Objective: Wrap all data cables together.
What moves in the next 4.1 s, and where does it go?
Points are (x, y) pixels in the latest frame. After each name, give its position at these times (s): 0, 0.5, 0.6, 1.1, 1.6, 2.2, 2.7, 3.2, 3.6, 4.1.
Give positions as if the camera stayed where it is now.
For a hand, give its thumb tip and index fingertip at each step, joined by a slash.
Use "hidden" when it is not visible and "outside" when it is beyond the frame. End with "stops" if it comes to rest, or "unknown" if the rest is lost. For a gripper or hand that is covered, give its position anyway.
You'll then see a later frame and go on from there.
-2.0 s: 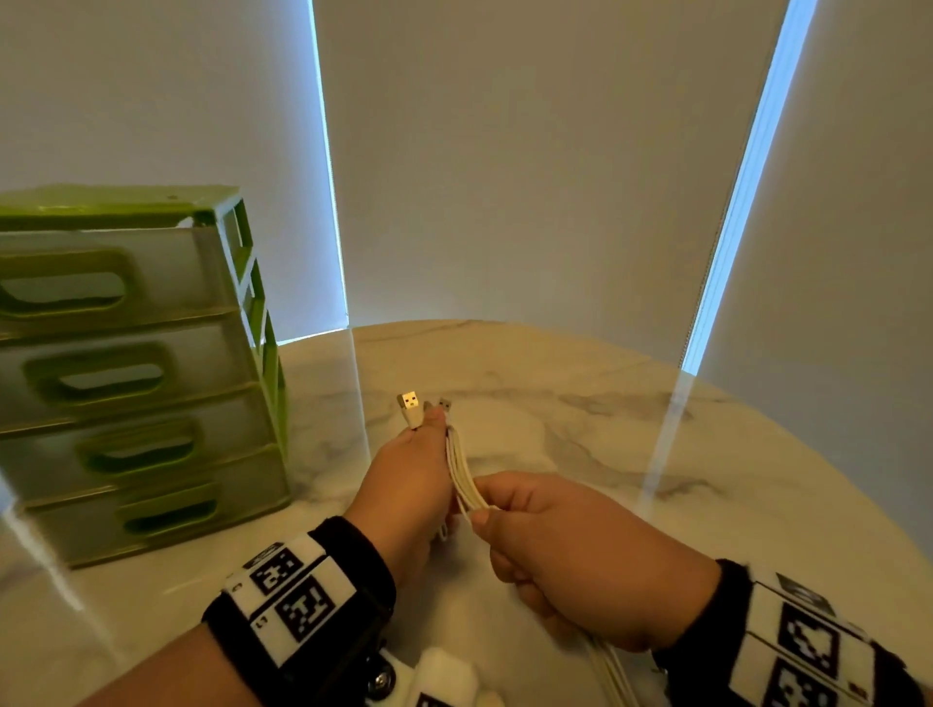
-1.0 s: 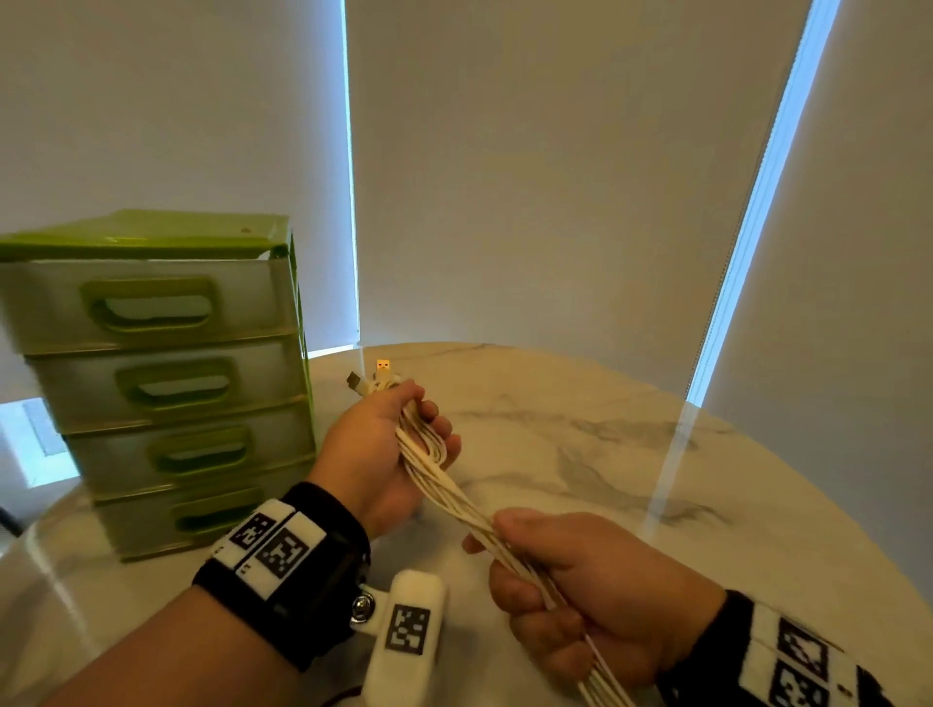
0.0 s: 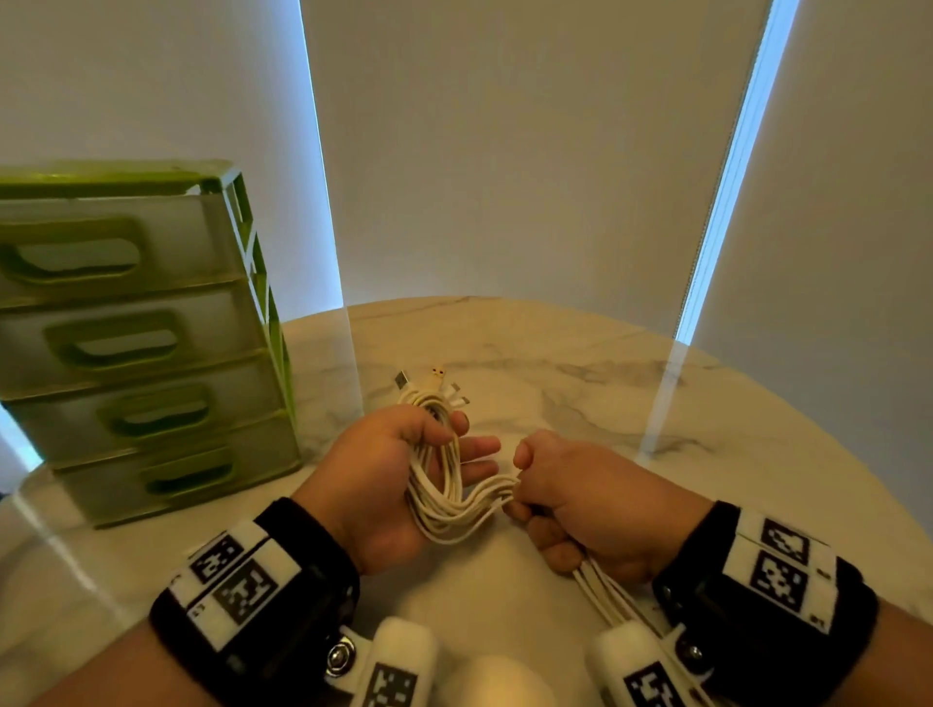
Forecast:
bundle of white data cables: (439, 478) (458, 516) (472, 520) (444, 412) (404, 398) (437, 385) (410, 419) (377, 392) (389, 424) (378, 408)
left hand: (453, 448)/(473, 435) (489, 506)/(529, 496) (509, 513)/(535, 505) (466, 438)/(459, 432) (414, 398)/(409, 398) (415, 354)/(423, 393) (405, 378)/(421, 403) (433, 400)/(420, 423) (394, 377)/(389, 366) (394, 361)/(408, 338)
right hand: (529, 497)/(514, 471) (502, 499)/(509, 445) (504, 497)/(518, 433) (484, 464)/(496, 493) (468, 470)/(442, 485) (489, 428)/(476, 422) (422, 447)/(394, 435) (417, 515)/(373, 492) (404, 522)/(364, 526) (430, 584)/(388, 582)

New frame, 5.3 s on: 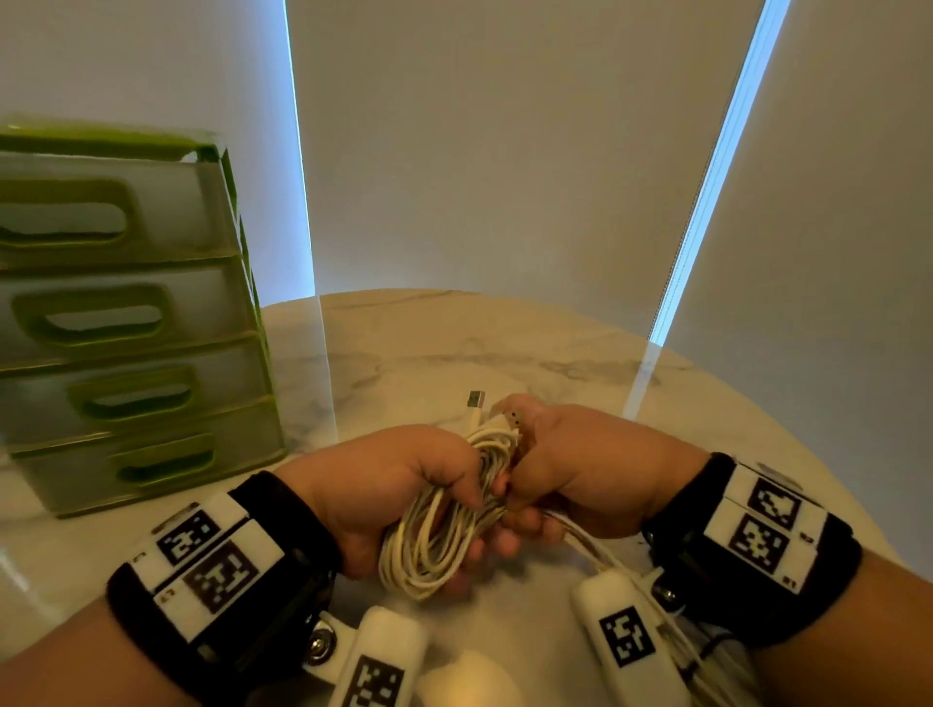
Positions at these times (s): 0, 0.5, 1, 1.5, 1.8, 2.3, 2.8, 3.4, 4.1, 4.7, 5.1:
bundle of white data cables: (442, 518) (419, 391) (424, 400) (455, 408) (432, 423) (440, 395) (398, 374) (407, 432) (393, 417) (440, 425) (422, 411)
left hand: (476, 506)/(524, 516) (451, 409)/(445, 400) (447, 409)/(440, 401) (525, 413)/(490, 402) (488, 359)/(456, 372) (482, 433)/(457, 399) (461, 375)/(418, 364) (448, 403)/(449, 372) (439, 362)/(431, 362) (453, 354)/(450, 379) (420, 318)/(409, 352)
right hand: (517, 507)/(488, 450) (435, 350)/(431, 364) (488, 124)/(438, 178) (591, 268)/(569, 250) (623, 250)/(579, 254) (736, 233)/(748, 208) (601, 187)/(573, 245) (467, 399)/(465, 389) (564, 346)/(550, 384) (548, 386)/(523, 382) (491, 411)/(445, 402)

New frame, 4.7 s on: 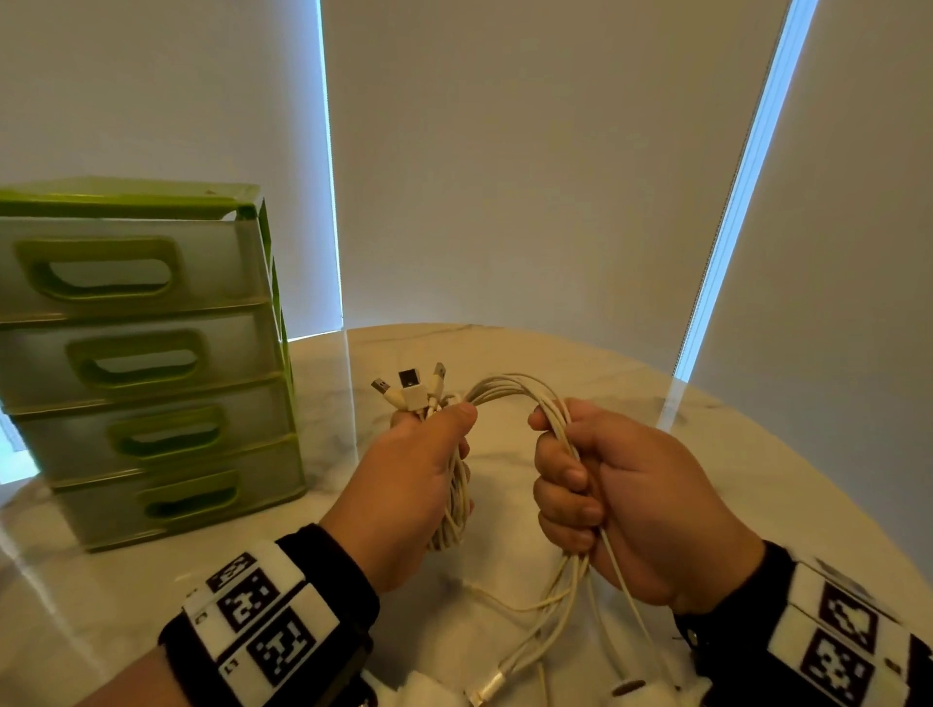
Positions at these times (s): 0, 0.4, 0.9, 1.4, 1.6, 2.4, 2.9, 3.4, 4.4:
bundle of white data cables: (455, 466) (437, 453) (401, 420) (393, 423) (358, 398) (386, 426) (394, 420) (435, 466) (488, 539)
left hand: (469, 395)/(466, 419) (437, 361)/(426, 391) (382, 349)/(406, 375) (378, 365)/(415, 406) (424, 363)/(411, 408) (386, 386)/(394, 354) (395, 368)/(418, 340) (432, 435)/(480, 411) (511, 537)/(572, 549)
right hand: (563, 429)/(538, 425) (505, 455)/(459, 445) (433, 391)/(391, 374) (399, 444)/(368, 364) (395, 460)/(378, 461) (436, 570)/(422, 556) (496, 612)/(456, 628) (544, 564)/(563, 546) (528, 545)/(560, 457)

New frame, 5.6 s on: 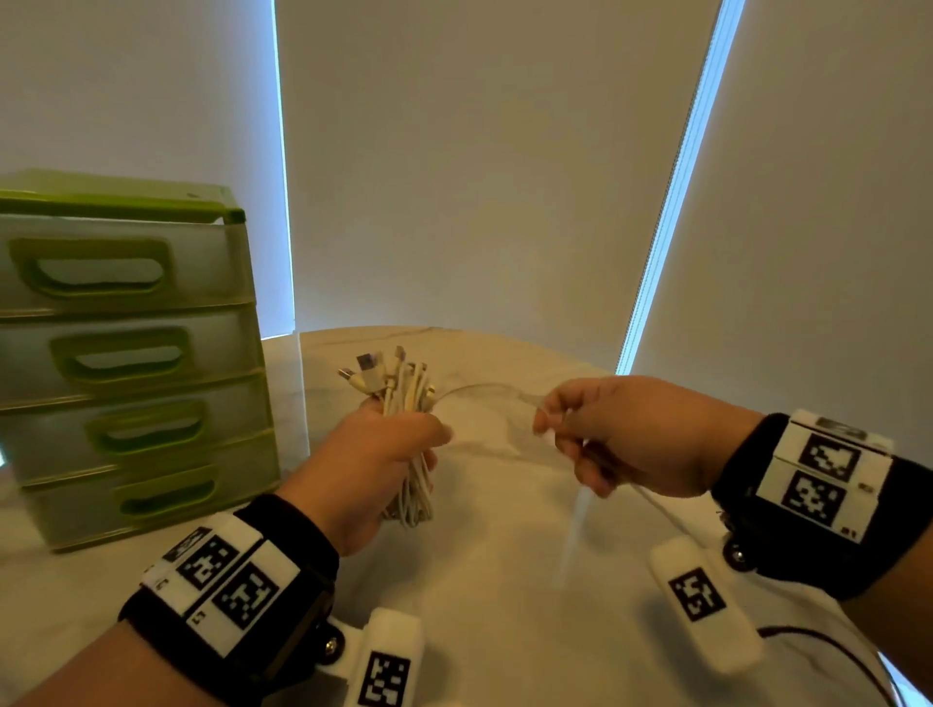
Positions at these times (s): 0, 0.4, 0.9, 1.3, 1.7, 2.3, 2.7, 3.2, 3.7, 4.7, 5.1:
bundle of white data cables: (410, 445) (431, 461) (414, 408) (390, 409) (361, 401) (436, 471) (450, 486) (408, 436) (456, 445) (467, 497) (434, 467)
left hand: (456, 425)/(432, 421) (472, 382)/(450, 417) (468, 392)/(462, 431) (455, 394)/(415, 401) (369, 369)/(383, 349) (459, 454)/(484, 434) (475, 488)/(490, 450) (450, 451)/(446, 418) (527, 450)/(495, 423) (489, 523)/(526, 499) (458, 480)/(475, 441)
right hand: (554, 430)/(537, 441) (463, 448)/(433, 469) (425, 484)/(419, 498) (444, 482)/(436, 510) (475, 511)/(445, 539) (482, 476)/(501, 477) (472, 504)/(486, 483) (517, 474)/(516, 491) (494, 461)/(494, 440) (508, 481)/(504, 432) (512, 473)/(512, 448)

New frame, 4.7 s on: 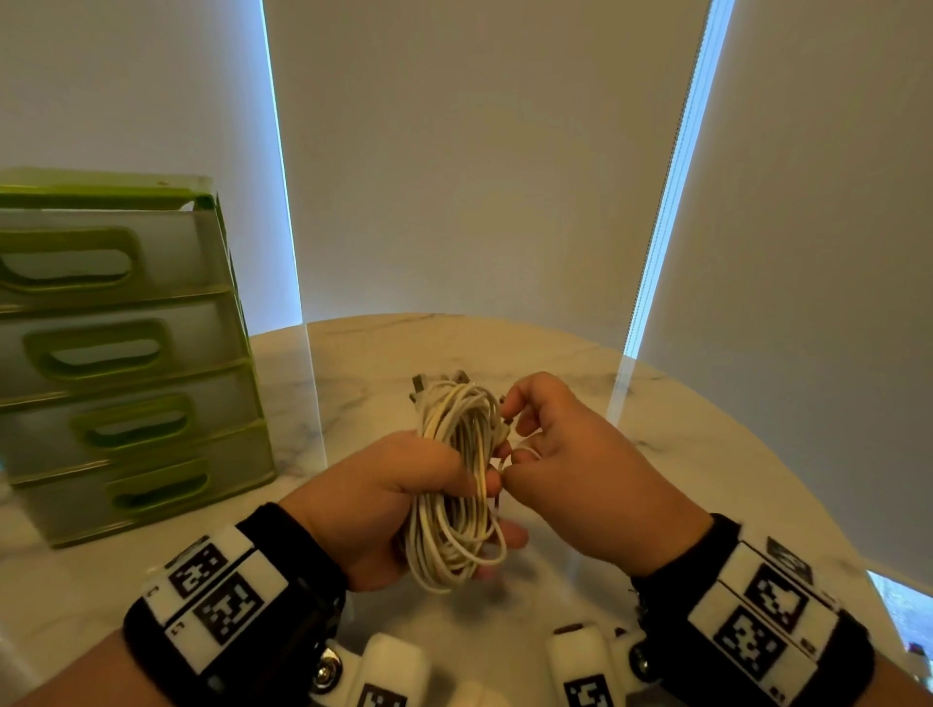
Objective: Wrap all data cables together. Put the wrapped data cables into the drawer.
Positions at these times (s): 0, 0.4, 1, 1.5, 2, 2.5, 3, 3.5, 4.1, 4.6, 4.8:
bundle of white data cables: (455, 481) (423, 451) (431, 444) (379, 409) (447, 448) (428, 426) (465, 427) (456, 424) (457, 431) (417, 404) (446, 429)
left hand: (473, 507)/(515, 481) (445, 464)/(467, 424) (484, 382)/(457, 395) (385, 402)/(424, 357) (471, 481)/(490, 436) (457, 446)/(443, 411) (515, 471)/(510, 420) (528, 474)/(493, 401) (530, 468)/(512, 423) (464, 428)/(452, 383) (504, 424)/(498, 405)
right hand: (500, 464)/(493, 413) (505, 455)/(504, 430) (452, 459)/(446, 468) (454, 517)/(498, 553) (469, 474)/(488, 404) (495, 438)/(492, 433) (495, 440)/(455, 411) (501, 422)/(468, 377) (493, 406)/(453, 386) (469, 423)/(471, 435) (476, 435)/(462, 404)

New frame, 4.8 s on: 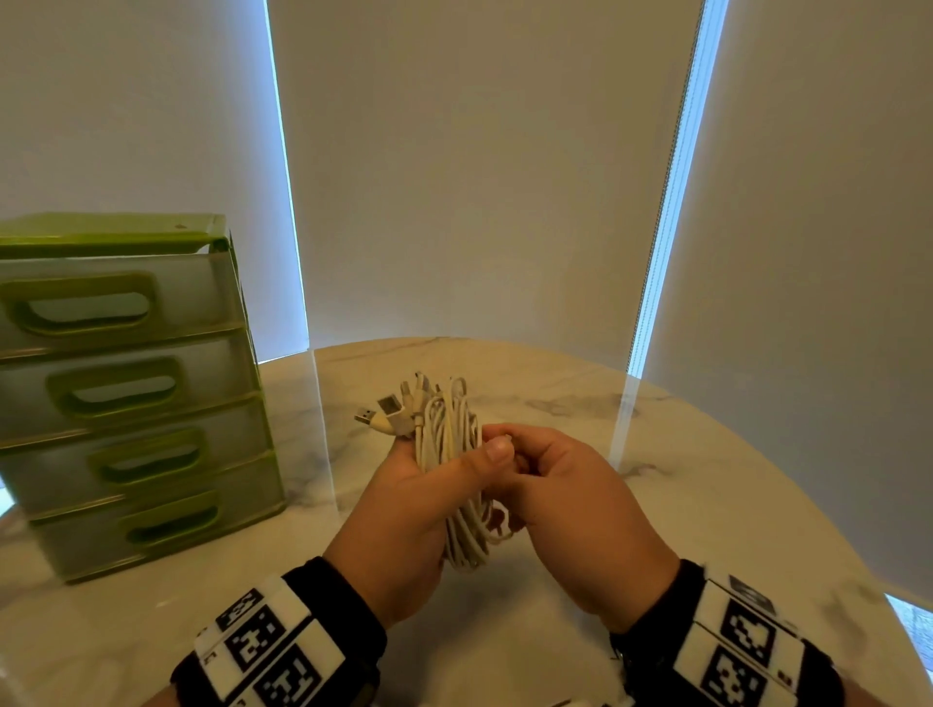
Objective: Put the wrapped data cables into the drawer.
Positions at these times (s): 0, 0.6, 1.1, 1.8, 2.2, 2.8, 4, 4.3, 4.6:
bundle of white data cables: (453, 459) (454, 469) (511, 450) (540, 462) (467, 456) (73, 486) (122, 494) (147, 584) (172, 564)
translucent drawer with green handle: (165, 516) (165, 516) (165, 516) (165, 516) (165, 516) (140, 523) (130, 671) stops
left hand: (510, 455)/(504, 434) (485, 479)/(488, 471) (527, 500)/(499, 396) (556, 517)/(538, 354) (465, 525)/(502, 387) (67, 527)/(116, 400) (113, 535)/(136, 413) (168, 588)/(186, 505) (148, 583)/(176, 553)
right hand: (483, 464)/(469, 434) (484, 441)/(475, 452) (444, 485)/(435, 426) (511, 425)/(491, 413) (544, 426)/(439, 408) (195, 449)/(128, 511) (209, 592)/(226, 605) (248, 486)/(257, 510) (209, 509)/(238, 441)

